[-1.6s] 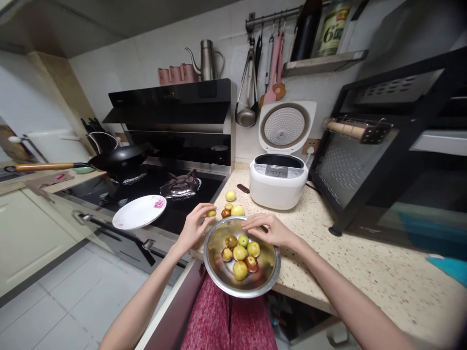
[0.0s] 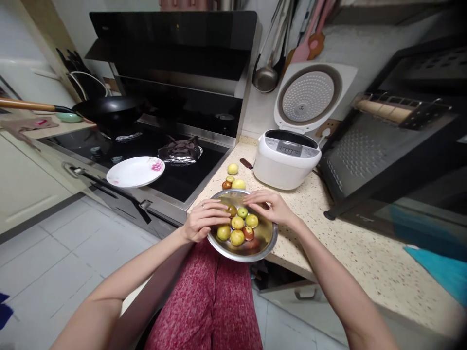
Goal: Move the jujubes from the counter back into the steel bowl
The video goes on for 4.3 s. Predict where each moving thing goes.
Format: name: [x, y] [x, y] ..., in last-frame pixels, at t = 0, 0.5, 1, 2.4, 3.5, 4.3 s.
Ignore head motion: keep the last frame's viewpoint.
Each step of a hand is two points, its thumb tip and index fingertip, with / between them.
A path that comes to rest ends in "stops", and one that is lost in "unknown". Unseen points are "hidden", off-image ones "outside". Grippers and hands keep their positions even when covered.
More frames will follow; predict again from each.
dark red jujube: [226, 185] [225, 186] [224, 186] [248, 215] stops
mottled yellow and red jujube: [230, 179] [230, 179] [230, 179] [230, 179] [229, 181] [239, 188]
left hand: [209, 231]/[231, 221] [206, 223]/[227, 213] [206, 218]/[226, 214] [203, 214]/[224, 214] stops
right hand: [249, 206]/[243, 207] [229, 185]/[224, 183] [225, 191]/[221, 189] [254, 216]/[248, 221] [230, 180]/[227, 179] [238, 195]/[232, 186]

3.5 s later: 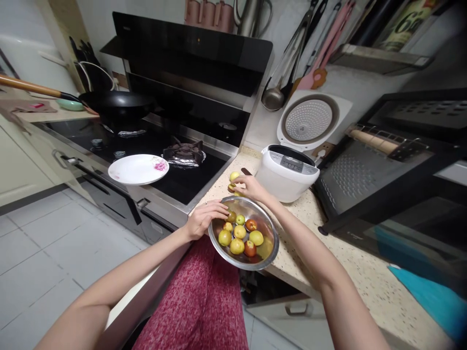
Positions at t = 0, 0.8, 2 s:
mottled yellow and red jujube: [232, 188] [245, 196] [246, 233]
right hand: [233, 188]/[230, 186] [243, 203]/[239, 193] [252, 235]/[248, 234]

